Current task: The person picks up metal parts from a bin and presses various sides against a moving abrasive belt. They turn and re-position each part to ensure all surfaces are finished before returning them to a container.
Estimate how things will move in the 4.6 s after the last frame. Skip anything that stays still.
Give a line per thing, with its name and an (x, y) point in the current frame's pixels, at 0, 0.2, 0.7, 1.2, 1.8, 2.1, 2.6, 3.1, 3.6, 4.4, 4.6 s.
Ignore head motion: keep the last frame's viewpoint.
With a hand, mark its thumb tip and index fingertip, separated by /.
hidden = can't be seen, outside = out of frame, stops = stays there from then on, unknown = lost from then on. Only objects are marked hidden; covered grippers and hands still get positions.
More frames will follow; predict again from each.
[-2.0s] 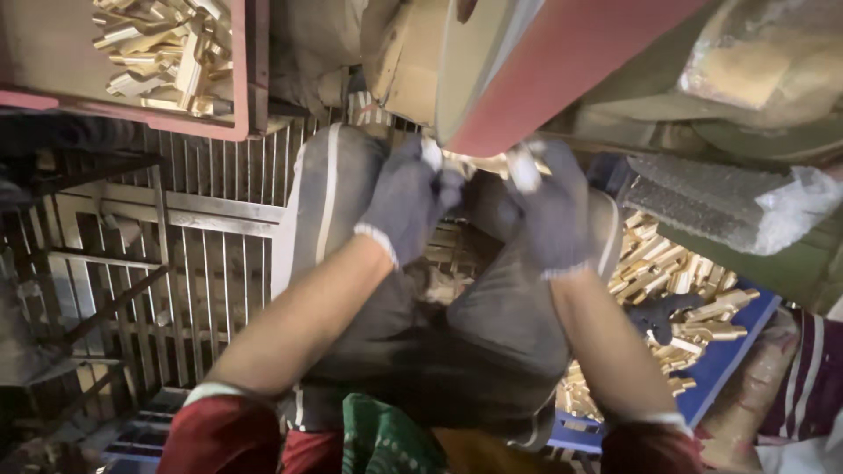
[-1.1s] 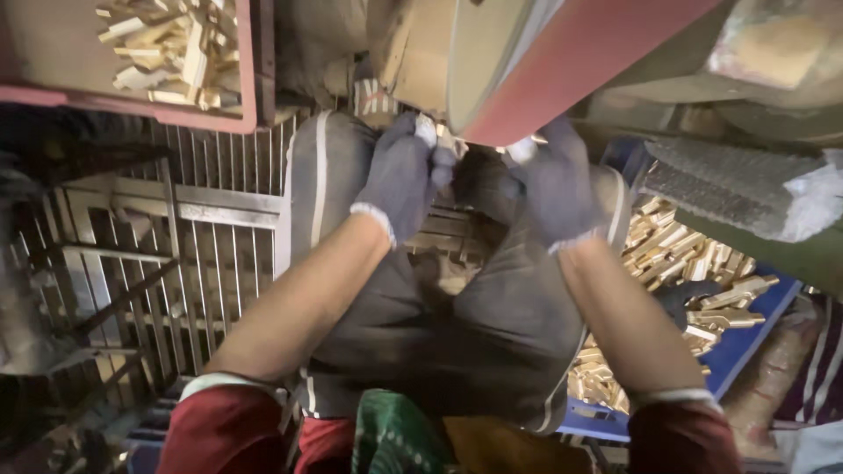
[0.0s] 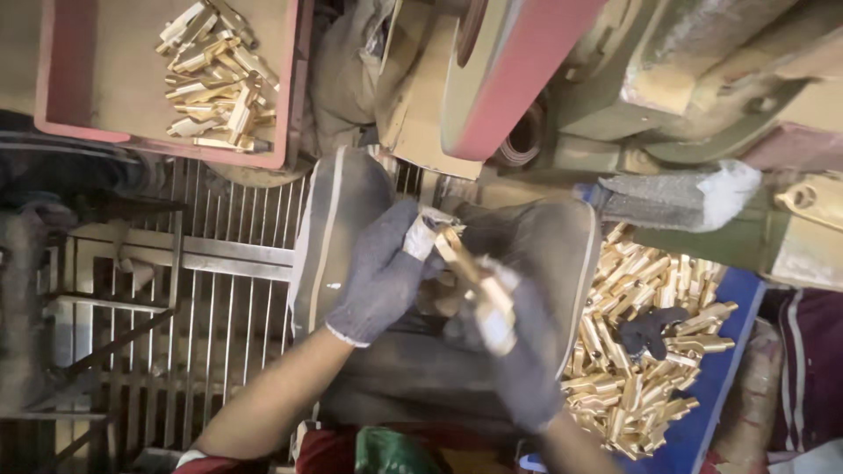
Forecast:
brass handle part: (472, 273) (467, 356) (467, 441) (464, 394) (446, 334) (455, 297) (439, 211) (439, 208) (449, 263) (435, 204) (436, 206)
left hand: (434, 221)/(447, 228) (468, 295)/(483, 284) (463, 389)/(505, 371) (435, 361)/(480, 334) (405, 303)/(449, 292) (444, 284)/(467, 285) (432, 190)/(449, 194) (429, 180)/(443, 194) (435, 256)/(441, 239) (432, 178)/(441, 190) (426, 183)/(440, 184)
right hand: (508, 305)/(485, 265) (432, 429)/(468, 346) outside/(486, 430) (449, 444)/(476, 382) (439, 372)/(463, 326) (435, 325)/(433, 302) (422, 231)/(416, 225) (422, 194)/(415, 201) (438, 284)/(438, 251) (426, 201)/(412, 205) (429, 191)/(415, 196)

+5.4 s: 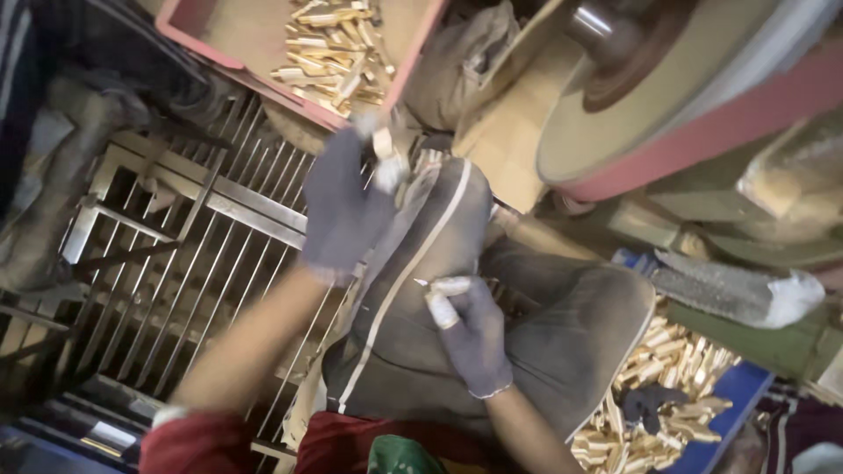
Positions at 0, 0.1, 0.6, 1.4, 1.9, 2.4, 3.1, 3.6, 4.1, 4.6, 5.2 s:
brass handle part: (386, 153) (362, 77) hidden hidden hidden hidden hidden hidden hidden hidden hidden
brass handle part: hidden hidden hidden hidden hidden (559, 419) (538, 227) (521, 227) (526, 221) (529, 262) outside
left hand: (392, 165)/(376, 124) (362, 95)/(358, 57) (346, 94)/(346, 64) (462, 245)/(470, 236) (474, 252)/(489, 238) (547, 431)/(558, 371) (536, 212)/(536, 190) (515, 198)/(511, 192) (524, 189)/(517, 179) (519, 218)/(511, 221) (560, 458)/(592, 432)
right hand: (432, 300)/(434, 290) (436, 289)/(437, 288) (434, 270)/(428, 276) (642, 347)/(646, 354) (632, 359)/(621, 366) (595, 441)/(557, 446) (539, 257)/(530, 244) (526, 249)/(506, 260) (527, 246)/(513, 245) (542, 291)/(520, 282) outside

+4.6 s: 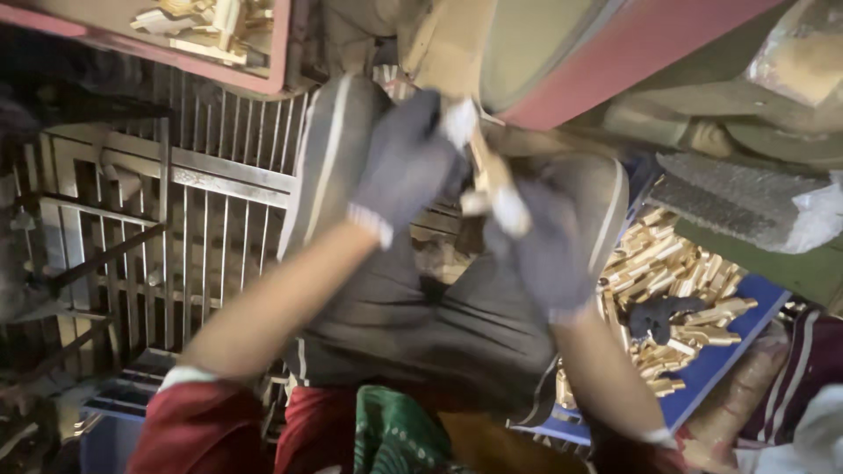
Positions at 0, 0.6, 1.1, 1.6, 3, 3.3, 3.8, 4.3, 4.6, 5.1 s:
brass handle part: (486, 165) (498, 416) (498, 361) (503, 274) (484, 123) (487, 271) (505, 355) (539, 177) (522, 134) (517, 124)
left hand: (466, 111)/(461, 115) (496, 408)/(545, 367) (468, 391)/(506, 317) (495, 283)/(507, 232) (465, 102)/(452, 83) (492, 216)/(506, 186) (470, 369)/(531, 294) (471, 158)/(481, 152) (470, 109)/(478, 114) (462, 103)/(473, 102)
right hand: (503, 199)/(480, 191) (434, 462)/(499, 403) (501, 400)/(516, 339) (511, 306)/(522, 262) (498, 149)/(479, 164) (462, 329)/(464, 300) (487, 391)/(528, 339) (565, 198)/(576, 164) (553, 127)/(548, 112) (544, 114)/(547, 97)

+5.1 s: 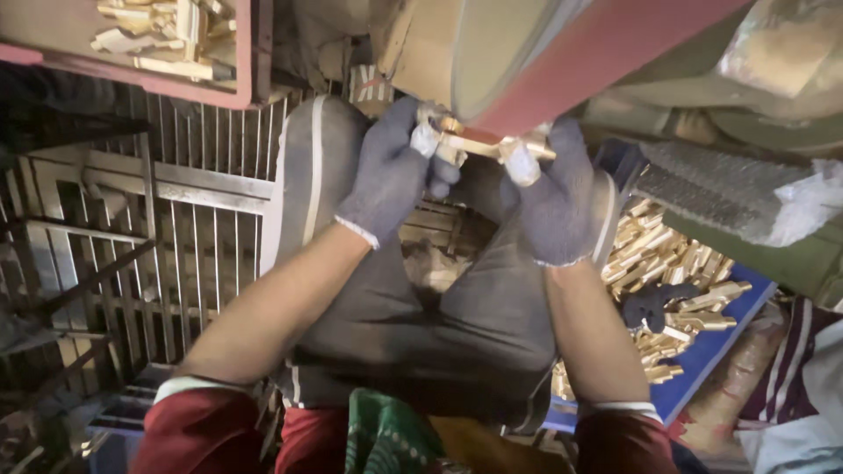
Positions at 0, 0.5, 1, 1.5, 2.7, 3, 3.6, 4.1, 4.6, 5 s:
brass handle part: (487, 146) (485, 139) (479, 134) (492, 160) (502, 136) (499, 140) (490, 139) (476, 136) (475, 137) (481, 369)
left hand: (430, 127)/(442, 124) (430, 117)/(442, 117) (432, 122)/(444, 102) (439, 140)/(454, 130) (452, 139)/(470, 127) (445, 123)/(457, 118) (432, 121)/(444, 113) (431, 121)/(443, 107) (428, 113)/(440, 111) (440, 327)/(472, 307)
right hand: (513, 136)/(517, 116) (506, 135)/(514, 120) (512, 121)/(512, 104) (523, 156)/(524, 143) (522, 155)/(527, 137) (520, 136)/(518, 124) (523, 137)/(521, 118) (502, 119)/(500, 110) (503, 123)/(502, 109) (473, 403)/(508, 344)

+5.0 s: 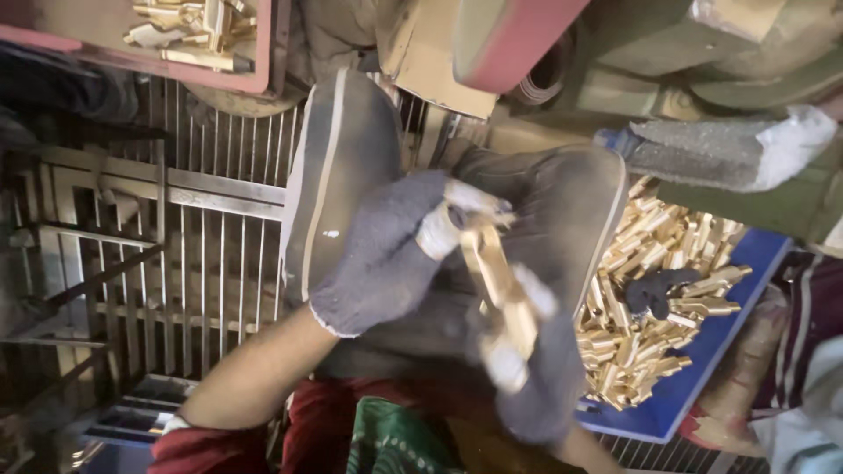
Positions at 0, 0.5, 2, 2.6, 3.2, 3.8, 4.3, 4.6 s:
brass handle part: (498, 280) (489, 356) (501, 207) (475, 307) (483, 129) (462, 132) (462, 209) (474, 188)
left hand: (461, 210)/(488, 208) (468, 291)/(497, 268) (453, 164)/(479, 155) (454, 248)/(499, 233) (473, 124)/(483, 125) (448, 107)/(469, 111) (458, 204)/(465, 187) (457, 178)/(482, 156)
right hand: (488, 331)/(520, 272) (462, 408)/(518, 348) (522, 255)/(541, 212) (432, 378)/(496, 308) (462, 161)/(456, 125) (453, 108)/(438, 114) (440, 241)/(462, 192) (461, 201)/(453, 167)

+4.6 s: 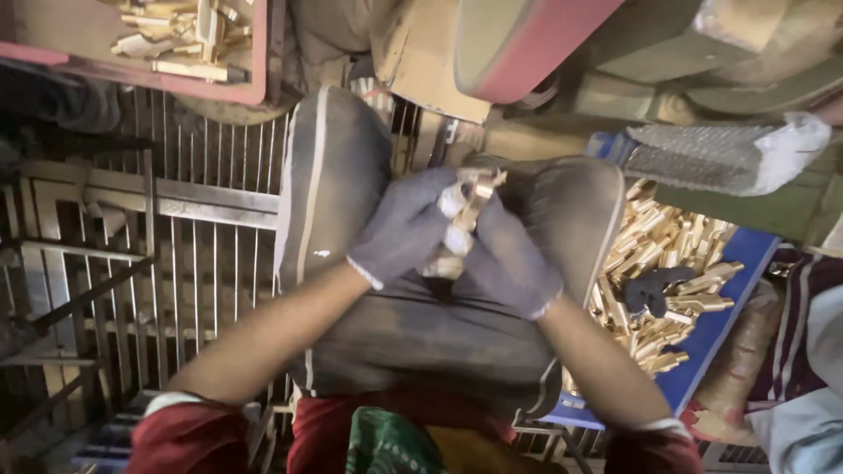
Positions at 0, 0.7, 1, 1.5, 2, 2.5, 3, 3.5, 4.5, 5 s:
brass handle part: (470, 209) (453, 150) (451, 135) (433, 234) (118, 6) hidden hidden hidden hidden hidden
brass handle part: hidden hidden hidden hidden hidden hidden hidden hidden (499, 306) (474, 136)
left hand: (453, 199)/(478, 178) (449, 115)/(455, 138) (436, 107)/(451, 107) (459, 259)/(442, 211) (179, 7)/outside (331, 159)/(321, 120) (390, 189)/(400, 172) (407, 191)/(408, 173) (496, 326)/(495, 264) (465, 128)/(446, 97)
right hand: (457, 222)/(448, 188) (446, 149)/(426, 149) (447, 112)/(430, 124) (435, 245)/(408, 240) (350, 221)/(348, 222) (370, 211)/(366, 223) (642, 285)/(650, 274) (630, 187)/(664, 184) (545, 307)/(497, 302) (481, 175)/(471, 168)

